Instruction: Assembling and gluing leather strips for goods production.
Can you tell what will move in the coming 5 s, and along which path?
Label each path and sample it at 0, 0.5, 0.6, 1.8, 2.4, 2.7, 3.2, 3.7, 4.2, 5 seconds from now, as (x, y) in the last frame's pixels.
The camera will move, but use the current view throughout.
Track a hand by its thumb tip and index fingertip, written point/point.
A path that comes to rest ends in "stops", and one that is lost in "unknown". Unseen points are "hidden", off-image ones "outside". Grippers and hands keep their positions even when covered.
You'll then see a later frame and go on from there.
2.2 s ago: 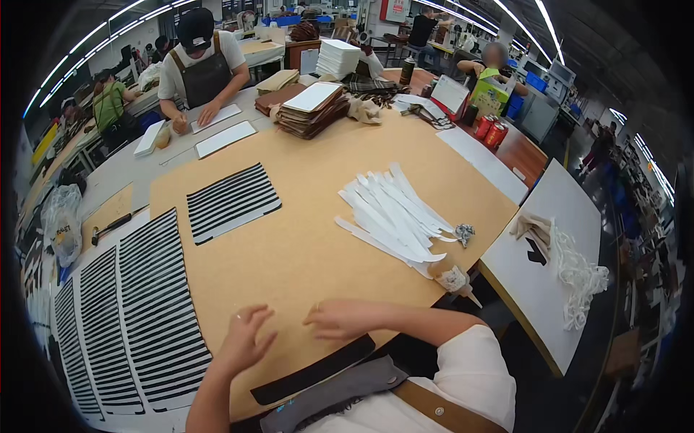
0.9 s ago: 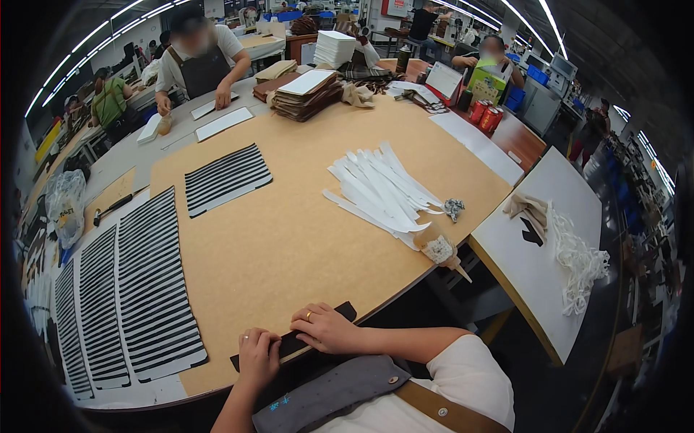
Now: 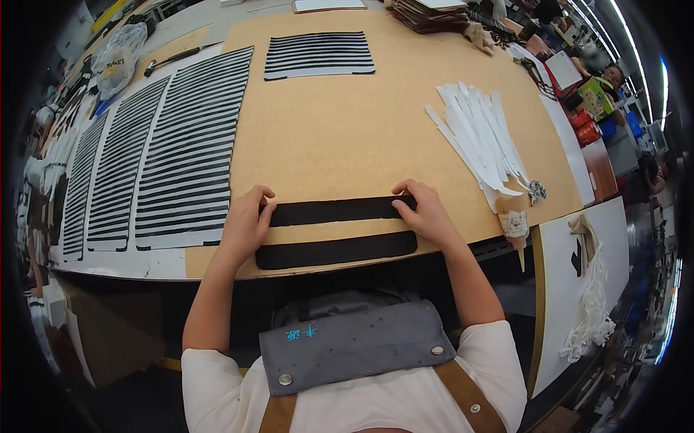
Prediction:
black leather strip: (337, 251) (336, 248) (335, 248) (333, 184) stops
black leather strip: hidden hidden hidden (338, 251) (338, 251) (338, 251) (341, 245) (339, 211) (334, 161) (323, 166)
left hand: (272, 205)/(269, 197) (323, 261)/(325, 236) (324, 262)/(325, 238) (267, 182)/(264, 170) (326, 269)/(325, 242) (328, 266)/(327, 238) (333, 261)/(333, 238) (312, 229)/(309, 223) (292, 161)/(293, 156) (303, 174)/(307, 158)
right hand: (395, 203)/(397, 193) (354, 257)/(351, 236) (352, 258)/(349, 236) (399, 175)/(402, 171) (359, 259)/(357, 236) (361, 258)/(357, 238) (361, 250)/(356, 232) (370, 219)/(372, 214) (378, 149)/(379, 146) (331, 169)/(329, 162)

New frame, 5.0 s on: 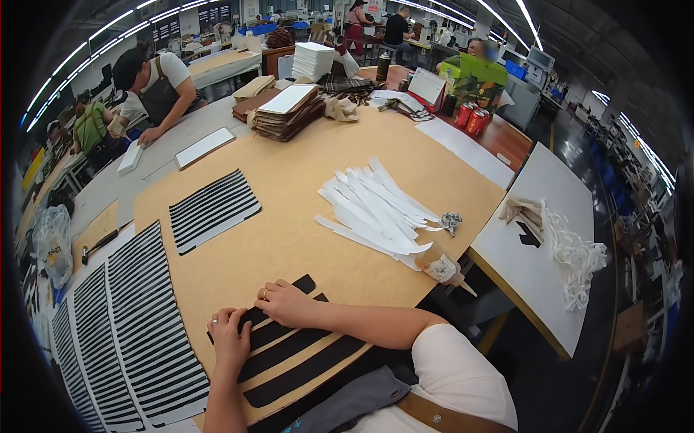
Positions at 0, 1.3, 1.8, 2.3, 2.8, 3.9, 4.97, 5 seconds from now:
black leather strip: (260, 312) (254, 294) stops
black leather strip: (307, 370) (307, 370) (307, 370) (307, 370) (307, 370) (306, 367) (242, 271) (241, 269)
left hand: (249, 325)/(244, 312) (209, 314)/(202, 305) (240, 332)/(233, 319) (302, 373)/(291, 351) (300, 384)/(291, 368) (287, 383)/(288, 368) (193, 302)/(186, 288) (192, 296)/(185, 283)
right hand: (268, 311)/(263, 306) (295, 263)/(297, 258) (304, 283)/(302, 276) (327, 329)/(315, 320) (331, 358)/(319, 350) (330, 352)/(330, 345) (293, 242)/(292, 240) (288, 237)/(289, 236)

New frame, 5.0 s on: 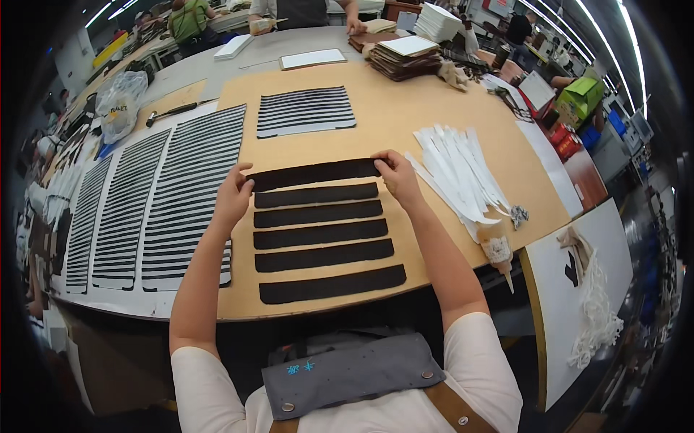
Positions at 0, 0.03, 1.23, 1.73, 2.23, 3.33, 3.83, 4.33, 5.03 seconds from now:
glue squeeze bottle: (497, 248) (497, 248) (490, 242) (501, 193) (328, 130) (278, 152) (312, 150) (358, 147) (259, 149)
left hand: (251, 186)/(249, 170) (252, 181)/(250, 167) (263, 207)/(264, 195) (262, 208)/(261, 194) (267, 208)/(264, 194) (269, 210)/(266, 197) (267, 209)/(265, 197) (267, 209)/(265, 195) (274, 209)/(269, 196)
right hand: (374, 165)/(373, 165) (371, 161)/(371, 160) (488, 253)/(503, 243) (525, 194)/(506, 187) (353, 123)/(347, 127) (290, 171)/(295, 148) (323, 170)/(329, 148) (366, 160)/(377, 142) (265, 169)/(269, 146)

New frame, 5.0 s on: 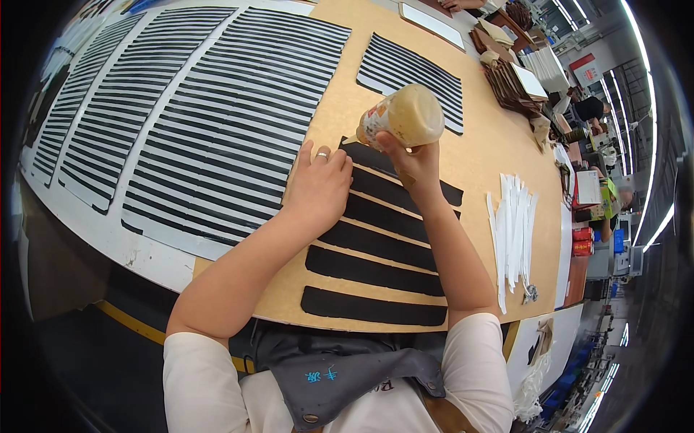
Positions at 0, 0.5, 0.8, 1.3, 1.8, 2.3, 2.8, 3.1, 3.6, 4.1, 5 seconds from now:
glue squeeze bottle: (399, 119) (441, 144) (473, 166) (507, 194) (491, 180) (432, 163) (429, 171) (454, 187) (487, 209) (399, 142) (477, 195)
left hand: (344, 179)/(345, 159) (340, 178)/(340, 160) (338, 175)/(340, 157) (338, 174)/(342, 157) (328, 184)/(333, 173) (331, 192)/(331, 188) (328, 194)/(333, 183) (328, 192)/(332, 184) (329, 193)/(330, 186) (333, 197)/(334, 185) (332, 188)/(335, 182)
right hand: (374, 137)/(390, 109) (419, 156)/(436, 134) (453, 174)/(470, 156) (493, 196)/(511, 184) (498, 182)/(487, 164) (406, 178)/(426, 146) (401, 189)/(423, 156) (427, 201)/(449, 173) (466, 216)/(485, 196) (369, 163)/(388, 128) (454, 203)/(474, 183)

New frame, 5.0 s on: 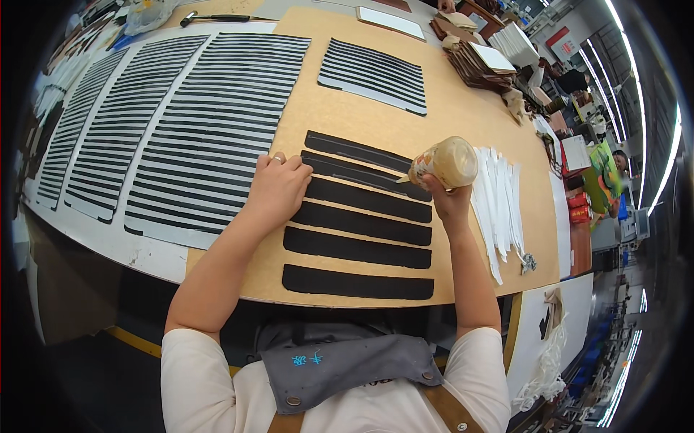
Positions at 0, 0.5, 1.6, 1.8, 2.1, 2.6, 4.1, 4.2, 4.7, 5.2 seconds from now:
glue squeeze bottle: (444, 166) (489, 183) (344, 148) (365, 154) (407, 170) (464, 195) (422, 184) (434, 190) (443, 182) (345, 170)
left hand: (304, 179)/(307, 173) (303, 175)/(305, 172) (296, 209)/(301, 196) (296, 207)/(302, 196) (292, 205)/(299, 194) (285, 203)/(295, 194) (289, 204)/(300, 197) (288, 204)/(299, 197) (287, 203)/(298, 195) (288, 237)/(293, 224)
right hand: (421, 176)/(439, 155) (478, 183)/(493, 172) (314, 179)/(337, 135) (335, 184)/(362, 139) (381, 191)/(402, 157) (440, 206)/(460, 183) (394, 205)/(416, 170) (407, 209)/(428, 176) (444, 182)/(437, 168) (316, 199)/(333, 155)

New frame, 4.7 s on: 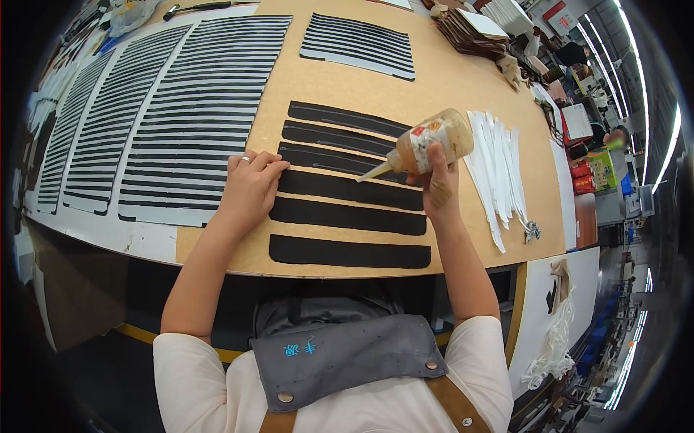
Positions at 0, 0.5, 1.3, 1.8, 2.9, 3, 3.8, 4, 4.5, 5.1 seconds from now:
glue squeeze bottle: (434, 143) (327, 133) (413, 162) (471, 183) (380, 164) (385, 165) (432, 163) (383, 149) (330, 172) (421, 193)
left hand: (275, 175)/(285, 166) (277, 208)/(280, 195) (278, 209)/(280, 193) (272, 207)/(277, 193) (278, 212)/(283, 192) (277, 212)/(283, 193) (274, 209)/(279, 192) (271, 226)/(276, 212) (278, 239)/(280, 222) (273, 236)/(276, 220)
right hand: (434, 142)/(427, 130) (300, 165)/(316, 121) (383, 190)/(405, 149) (447, 197)/(468, 171) (349, 200)/(373, 147) (354, 201)/(380, 149) (435, 166)/(423, 150) (376, 158)/(373, 135) (298, 214)/(328, 146) (391, 223)/(417, 175)

